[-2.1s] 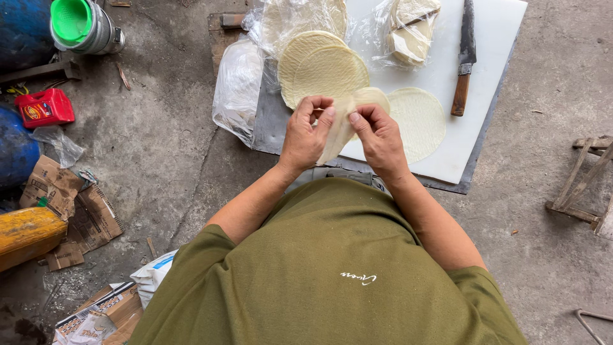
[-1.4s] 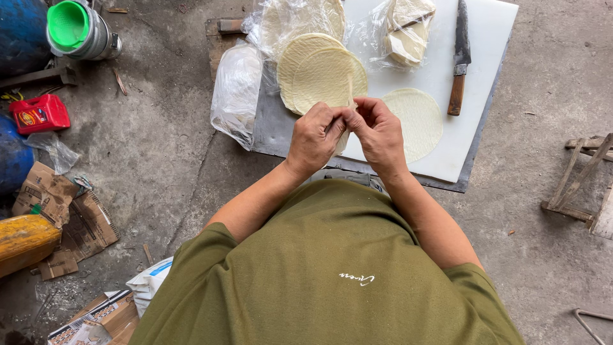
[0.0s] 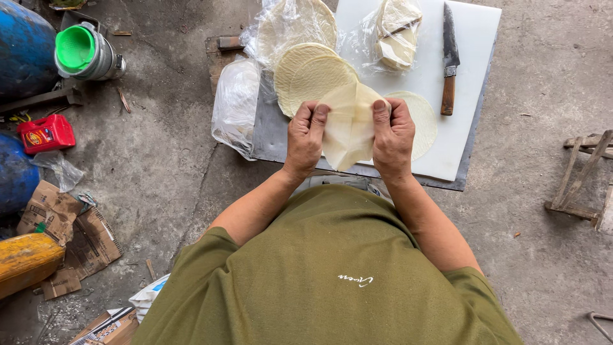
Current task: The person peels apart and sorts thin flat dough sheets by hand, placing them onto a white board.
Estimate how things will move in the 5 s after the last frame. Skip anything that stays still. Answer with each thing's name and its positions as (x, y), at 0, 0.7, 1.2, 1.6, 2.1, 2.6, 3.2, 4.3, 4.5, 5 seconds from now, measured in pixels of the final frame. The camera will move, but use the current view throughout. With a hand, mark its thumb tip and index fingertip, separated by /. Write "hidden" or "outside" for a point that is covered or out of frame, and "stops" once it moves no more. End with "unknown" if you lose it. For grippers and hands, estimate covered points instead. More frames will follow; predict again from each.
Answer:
thin round dough sheet: (362, 123) (328, 119) (308, 143) (320, 136) (350, 108) (387, 105) (413, 124) (424, 108) (450, 100) (436, 90)
thin round dough sheet: (339, 125) (324, 131) (309, 159) (318, 148) (319, 116) (334, 102) (331, 100) (288, 91) (294, 92) (296, 99)
left hand: (329, 108)/(335, 113) (303, 98)/(307, 97) (291, 118)/(292, 116) (317, 109)/(314, 100) (300, 81)/(302, 82) (309, 78)/(311, 82) (298, 73)/(300, 76) (276, 68)/(276, 73) (278, 66)/(278, 71) (283, 76)/(283, 82)
right hand: (380, 103)/(374, 107) (343, 94)/(347, 98) (300, 113)/(300, 113) (324, 100)/(327, 110) (371, 74)/(364, 81) (420, 88)/(411, 93) (463, 111)/(452, 113) (419, 124)/(421, 126) (467, 105)/(462, 115) (417, 109)/(413, 96)

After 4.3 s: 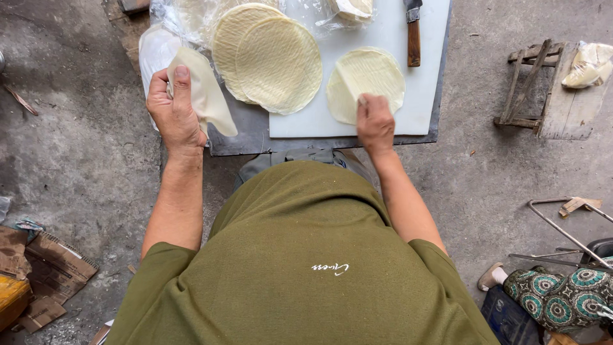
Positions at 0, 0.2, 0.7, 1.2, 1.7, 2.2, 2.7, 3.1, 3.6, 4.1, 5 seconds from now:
thin round dough sheet: (356, 82) (356, 82) (356, 82) (356, 82) (356, 82) (360, 80) (367, 82) (428, 63) (382, 86) stops
thin round dough sheet: (364, 80) (390, 69) (372, 68) (280, 114) (253, 121) (260, 110) (263, 109) (259, 109) (258, 107) (265, 109) (261, 112)
thin round dough sheet: (203, 92) (210, 93) (216, 99) (264, 101) (223, 103) (228, 92) (231, 91) (226, 94) (224, 92) stops
left hand: (179, 69)/(184, 72) (181, 67)/(184, 71) (191, 76)/(195, 82) (253, 96)/(259, 94) (213, 97)/(217, 95) (213, 88)/(216, 82) (214, 87)/(217, 82) (210, 90)/(212, 87) (210, 88)/(212, 83) (215, 87)/(217, 82) (211, 84)/(212, 76)
right hand: (361, 99)/(363, 100) (406, 75)/(404, 85) (354, 89)/(347, 76) (267, 146)/(258, 121) (392, 89)/(402, 86) (391, 91)/(398, 86) (401, 89)/(405, 86) (382, 79)/(382, 74) (347, 112)/(355, 100) (402, 85)/(410, 79) (401, 97)/(418, 87)

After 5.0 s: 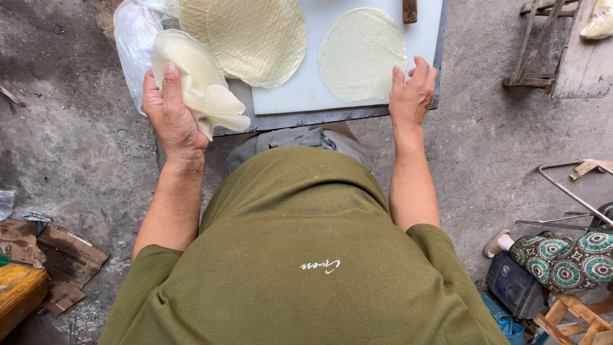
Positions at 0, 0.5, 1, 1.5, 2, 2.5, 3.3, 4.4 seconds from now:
thin round dough sheet: (215, 98) (248, 95) (311, 108) (354, 63) (361, 57) (357, 53) (357, 53) hidden
thin round dough sheet: (190, 71) (233, 75) (226, 119) (183, 105) (186, 101) (188, 102) (295, 88) (351, 56)
left hand: (168, 67)/(171, 57) (247, 64)/(253, 57) (231, 72)/(238, 68) (173, 65)/(182, 68) (174, 71)/(184, 71) (181, 63)/(188, 68) (269, 68)/(277, 70) (318, 72)/(310, 39)
right hand: (396, 67)/(416, 54) (261, 128)/(265, 94) (358, 84)/(350, 80) (338, 76)/(340, 68) (336, 83)/(336, 66) (316, 101)/(324, 91) (329, 83)/(326, 85) (384, 62)/(394, 61)

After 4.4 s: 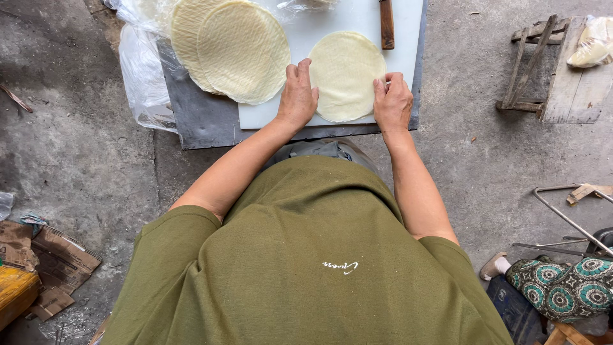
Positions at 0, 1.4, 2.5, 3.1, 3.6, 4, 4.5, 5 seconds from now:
thin round dough sheet: (347, 77) (350, 97) stops
thin round dough sheet: (243, 52) (258, 70) (227, 157) (246, 164) (248, 172) (251, 169) (252, 155) (261, 178)
thin round dough sheet: hidden (275, 67) (281, 110) (289, 118) (290, 121) (291, 119) (292, 104) (290, 128)
left hand: (314, 90)/(306, 60) (264, 45)/(252, 28) (284, 119)/(282, 104) (285, 119)/(292, 118) (294, 129)/(293, 127) (300, 126)/(293, 124) (293, 123)/(286, 128) (287, 108)/(286, 99)
right hand: (376, 81)/(386, 80) (350, 111)/(360, 95) (297, 124)/(291, 111) (294, 135)/(301, 120) (300, 129)/(300, 124) (297, 130)/(300, 130) (303, 116)/(302, 113) (311, 118)/(308, 112)

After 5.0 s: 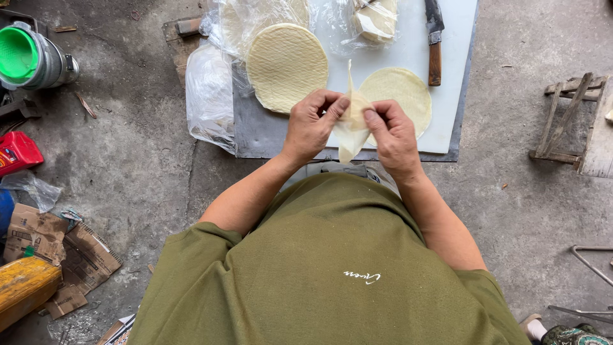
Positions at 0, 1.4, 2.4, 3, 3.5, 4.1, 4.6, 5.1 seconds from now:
thin round dough sheet: (358, 117) (419, 123) (448, 146) (422, 138) (470, 112) (427, 92) stops
thin round dough sheet: (346, 123) (354, 128) (365, 120) (317, 116) (252, 98) (262, 112) (269, 111) (275, 113)
left hand: (348, 103)/(346, 97) (348, 103)/(344, 88) (374, 93)/(379, 89) (293, 73)/(302, 75) (239, 69)/(252, 62) (254, 88)/(264, 84) (261, 91)/(270, 86) (264, 92)/(273, 89)
right hand: (368, 114)/(363, 110) (376, 104)/(372, 104) (404, 86)/(393, 89) (440, 111)/(422, 103) (413, 81)/(412, 89) (380, 105)/(391, 103) (361, 106)/(367, 106) (356, 106)/(362, 108)

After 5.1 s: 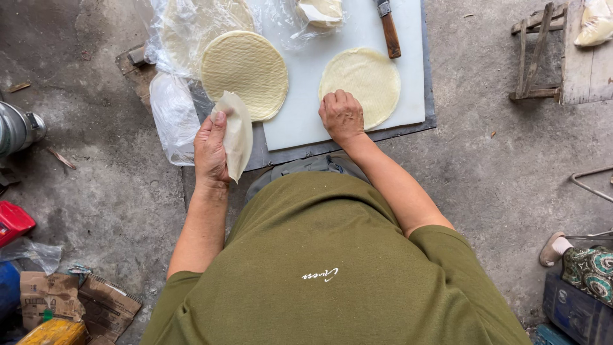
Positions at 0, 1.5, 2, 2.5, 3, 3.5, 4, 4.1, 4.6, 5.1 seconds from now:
thin round dough sheet: (361, 86) (330, 97) (330, 97) hidden hidden hidden hidden hidden hidden hidden
thin round dough sheet: (236, 132) (289, 133) (343, 76) (343, 91) (347, 92) (348, 90) (354, 91) stops
left hand: (219, 115)/(230, 108) (269, 107)/(288, 105) (318, 104)/(321, 95) (329, 122)/(329, 117) (325, 88)/(320, 85) (322, 94)/(312, 84) (338, 102)/(329, 73) (345, 109)/(339, 78) (257, 61)/(228, 37) (251, 65)/(241, 62)
right hand: (324, 104)/(330, 105) (334, 115)/(308, 99) (375, 96)/(368, 86) (378, 105)/(367, 98) (371, 78)/(379, 68) (375, 74)/(381, 62) (358, 85)/(367, 60) (352, 98)/(358, 69) (363, 104)/(369, 86) (313, 103)/(316, 94)

